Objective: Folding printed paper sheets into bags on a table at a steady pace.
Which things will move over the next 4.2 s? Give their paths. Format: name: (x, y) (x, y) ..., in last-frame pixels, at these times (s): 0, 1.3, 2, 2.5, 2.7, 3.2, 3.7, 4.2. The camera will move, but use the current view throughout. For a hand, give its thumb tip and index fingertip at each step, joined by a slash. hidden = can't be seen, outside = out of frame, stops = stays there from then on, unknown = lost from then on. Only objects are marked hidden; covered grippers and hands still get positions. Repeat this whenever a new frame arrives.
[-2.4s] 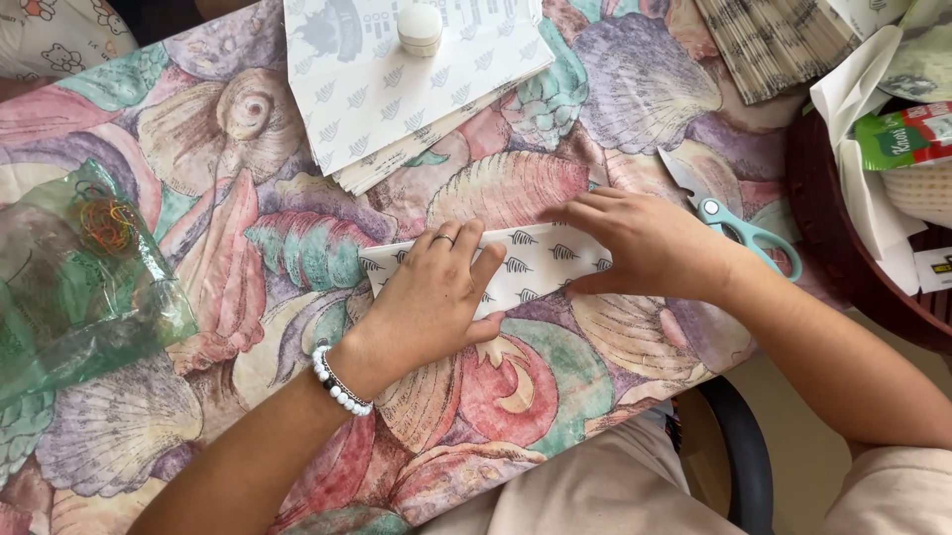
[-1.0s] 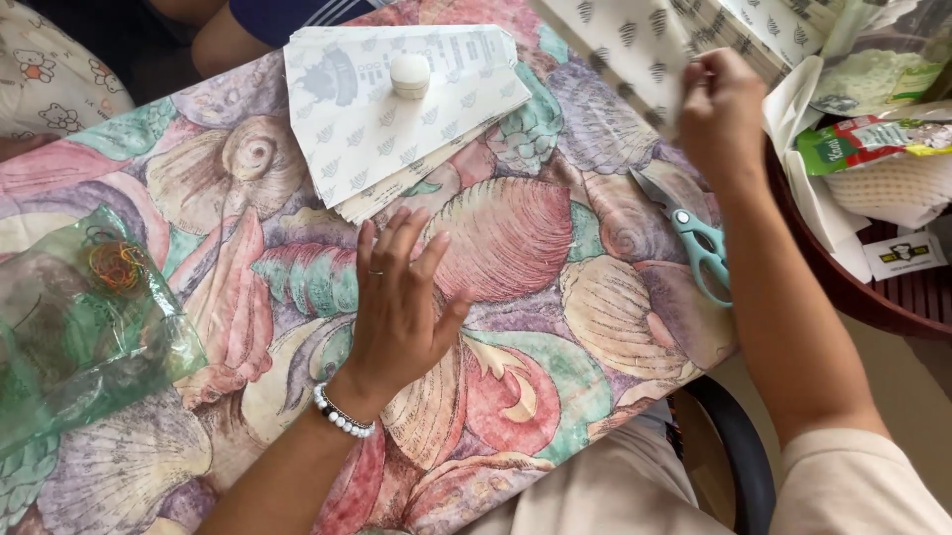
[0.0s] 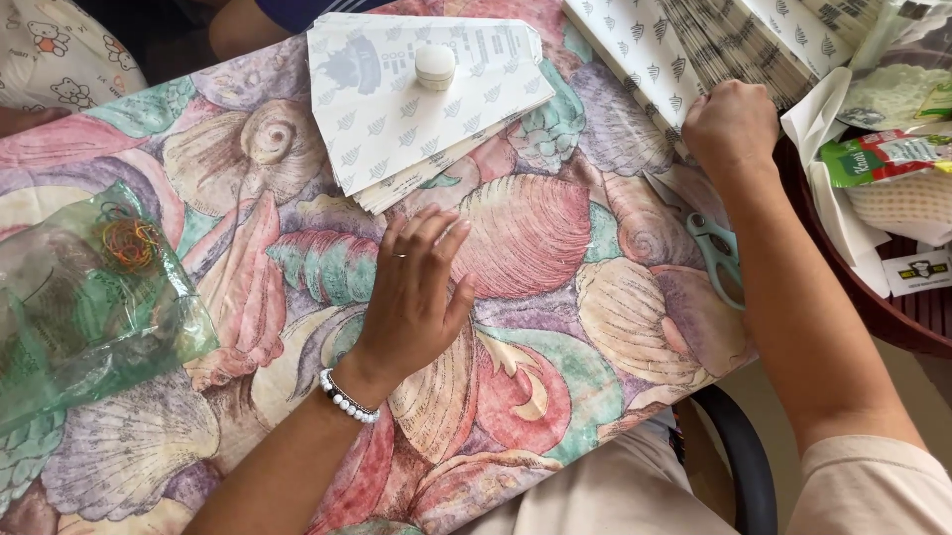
printed white paper sheets: (419, 97) (396, 82) (393, 92) (376, 87) (376, 93) (378, 95) (358, 93) (363, 146)
small white jar: (434, 67) (434, 67) (434, 67) (434, 67) (434, 67) (434, 67) (424, 83) (412, 102)
left hand: (473, 275)/(463, 225) (368, 156)/(359, 150) (356, 138)/(357, 131) (364, 151)/(380, 130) (374, 147)/(374, 151) (382, 139)/(374, 137) (231, 106)/(310, 111) (247, 101)/(293, 98)
right hand: (700, 99)/(707, 127) (423, 103)/(435, 113) (388, 148)/(385, 142) (399, 119)/(406, 111) (400, 122)/(410, 118) (393, 140)/(395, 138) (393, 121)/(381, 63) (402, 96)/(409, 21)

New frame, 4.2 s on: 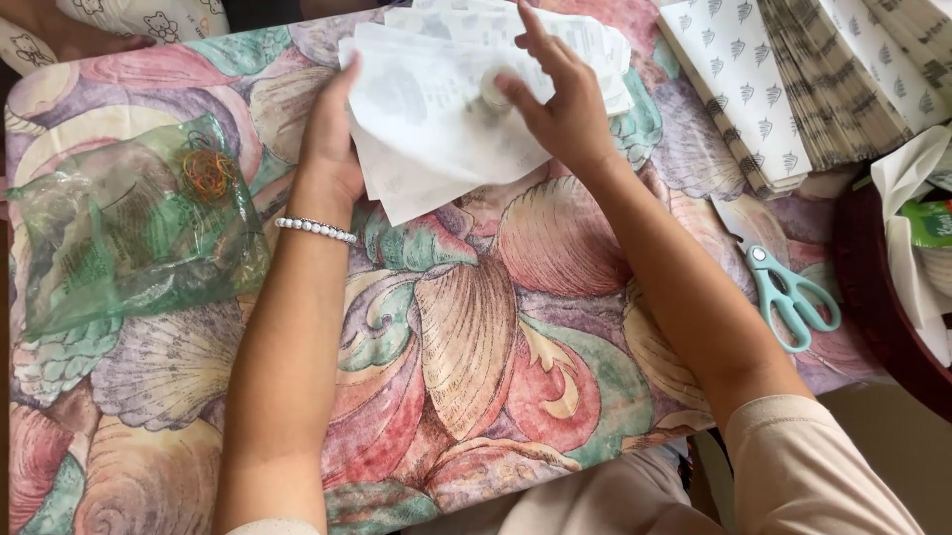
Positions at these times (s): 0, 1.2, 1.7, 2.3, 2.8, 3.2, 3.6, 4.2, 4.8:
printed white paper sheets: (454, 119) (341, 168) (445, 160) (464, 158) (474, 153) (477, 143) (471, 140) (465, 144) (469, 151)
small white jar: (500, 86) (536, 48) stops
left hand: (358, 55)/(395, 61) (225, 191)/(221, 135) (356, 166)/(356, 147) (354, 158)/(344, 194) (363, 165)/(359, 204) (376, 162)/(378, 151) (369, 160)/(370, 140) (354, 164)/(349, 189) (375, 168)/(369, 147)
right hand: (498, 78)/(526, 4) (483, 170)/(474, 131) (571, 169)/(586, 116) (577, 176)/(648, 86) (581, 176)/(646, 88) (584, 187)/(643, 87) (587, 179)/(650, 79) (587, 186)/(641, 85) (583, 201)/(615, 108)

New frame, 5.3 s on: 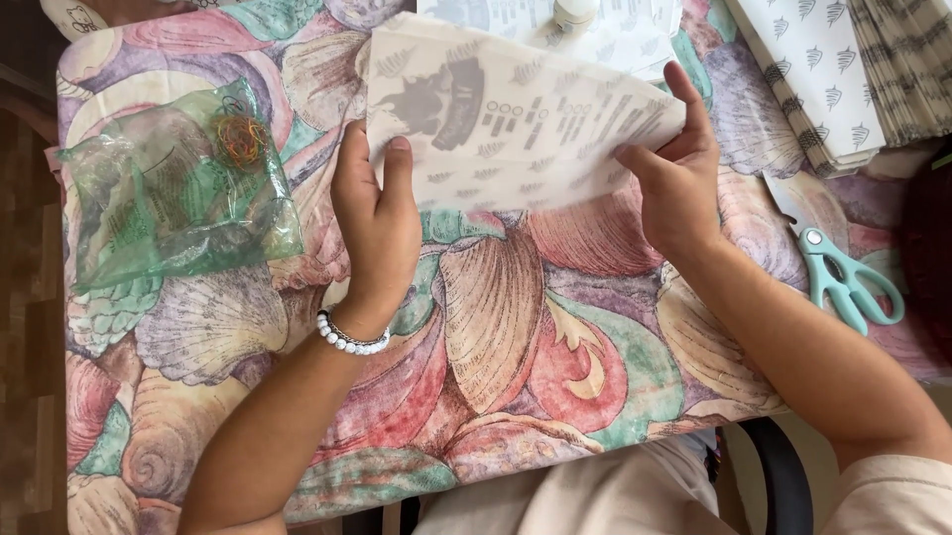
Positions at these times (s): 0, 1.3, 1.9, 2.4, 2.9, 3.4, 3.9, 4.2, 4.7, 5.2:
printed white paper sheets: (506, 122) (501, 117) (498, 117) (535, 261) (544, 288) stops
left hand: (393, 140)/(392, 165) (395, 149)/(387, 130) (383, 152)/(386, 140) (422, 277)/(399, 223) (450, 211)/(455, 208) (444, 221)/(445, 216) (440, 221)/(443, 222) (435, 221)/(437, 228) (444, 230)/(449, 233) (433, 228)/(444, 228)
right hand: (620, 157)/(666, 69) (600, 81)/(617, 35) (565, 68)/(568, 54) (603, 143)/(595, 152) (539, 194)/(532, 191) (542, 199)/(537, 201) (548, 202)/(539, 206) (547, 212)/(523, 207) (541, 210)/(528, 217) (542, 212)/(517, 219)

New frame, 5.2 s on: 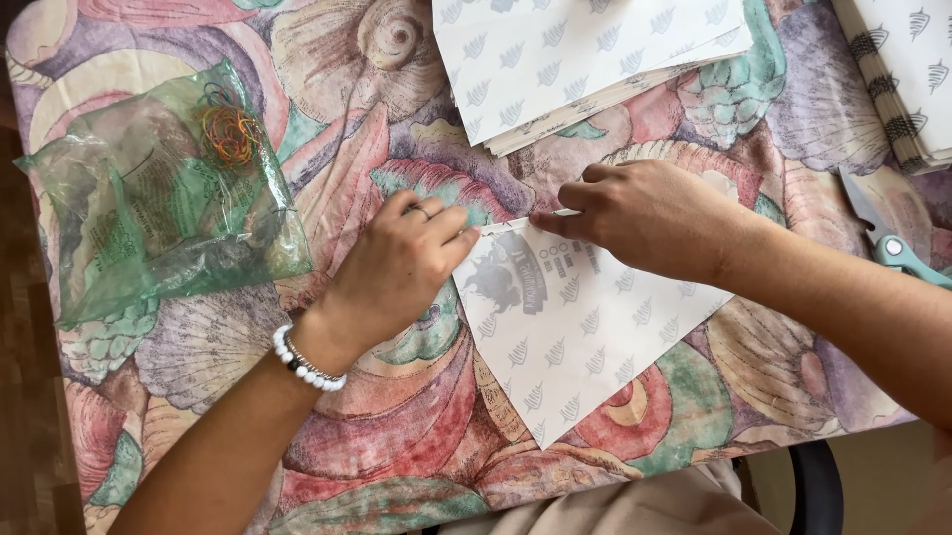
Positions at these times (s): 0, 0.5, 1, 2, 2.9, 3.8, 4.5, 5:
printed white paper sheets: (580, 309) (571, 316) (583, 311) (602, 293) (597, 299) (603, 297) (608, 297) (611, 295)
left hand: (460, 239)/(471, 236) (479, 268)/(501, 240) (497, 272)/(517, 223) (501, 274)/(529, 213) (506, 269)/(541, 214) (525, 261)/(560, 213) (542, 260)/(581, 210) (562, 255)/(581, 211)
right hand: (585, 219)/(554, 224) (576, 222)/(548, 226) (605, 199)/(588, 212) (687, 192)/(669, 200) (687, 216)/(622, 204) (691, 187)/(670, 193) (698, 208)/(675, 199) (693, 199)/(684, 197)

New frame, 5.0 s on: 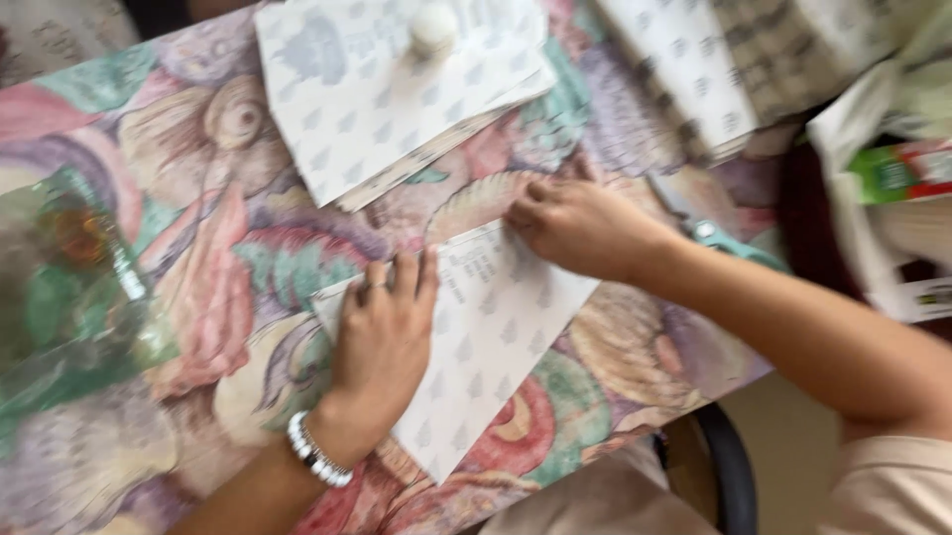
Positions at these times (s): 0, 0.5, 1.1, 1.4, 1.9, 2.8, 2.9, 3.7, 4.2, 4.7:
printed white paper sheets: (473, 324) (466, 329) (468, 330) (465, 332) (467, 332) (448, 335) (451, 338) (462, 323) (484, 320) (449, 215)
left hand: (419, 296)/(430, 253) (413, 299)/(420, 257) (417, 296)/(419, 254) (420, 295)/(426, 246) (428, 290)/(443, 237) (414, 283)/(440, 245) (397, 290)/(417, 256) (471, 272)/(454, 228) (494, 271)/(472, 245) (401, 260)/(389, 228)
right hand: (527, 226)/(521, 226) (540, 227)/(545, 238) (513, 243)/(487, 227) (506, 254)/(474, 236) (508, 257)/(494, 239) (483, 255)/(472, 253) (480, 255)/(471, 255) (662, 232)/(609, 185) (645, 291)/(648, 230) (524, 282)/(534, 206)

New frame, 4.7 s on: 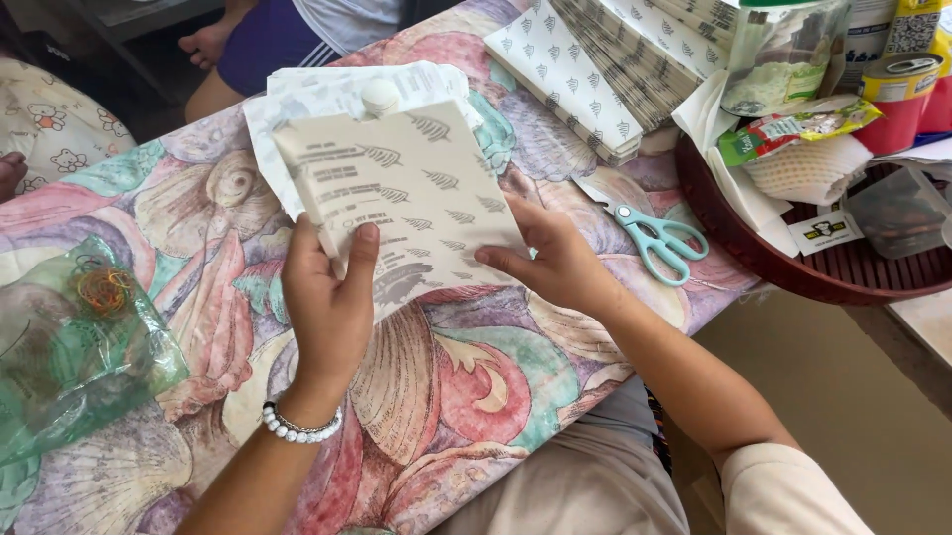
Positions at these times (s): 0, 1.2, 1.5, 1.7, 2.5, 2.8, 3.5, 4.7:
printed white paper sheets: (402, 201) (453, 251) (466, 258) (477, 267) (484, 271) stops
left hand: (367, 227)/(356, 210) (355, 283)/(361, 277) (360, 285)/(367, 280) (379, 311)/(386, 302) (405, 356)/(411, 350) (408, 360)/(412, 351) (405, 362)/(414, 354) (409, 360)/(421, 349)
right hand: (474, 255)/(469, 193) (452, 301)/(442, 295) (474, 346)/(462, 340) (469, 350)/(460, 341) (449, 354)/(445, 352) (446, 328)/(449, 331) (472, 315)/(476, 317) (477, 317)/(476, 321)

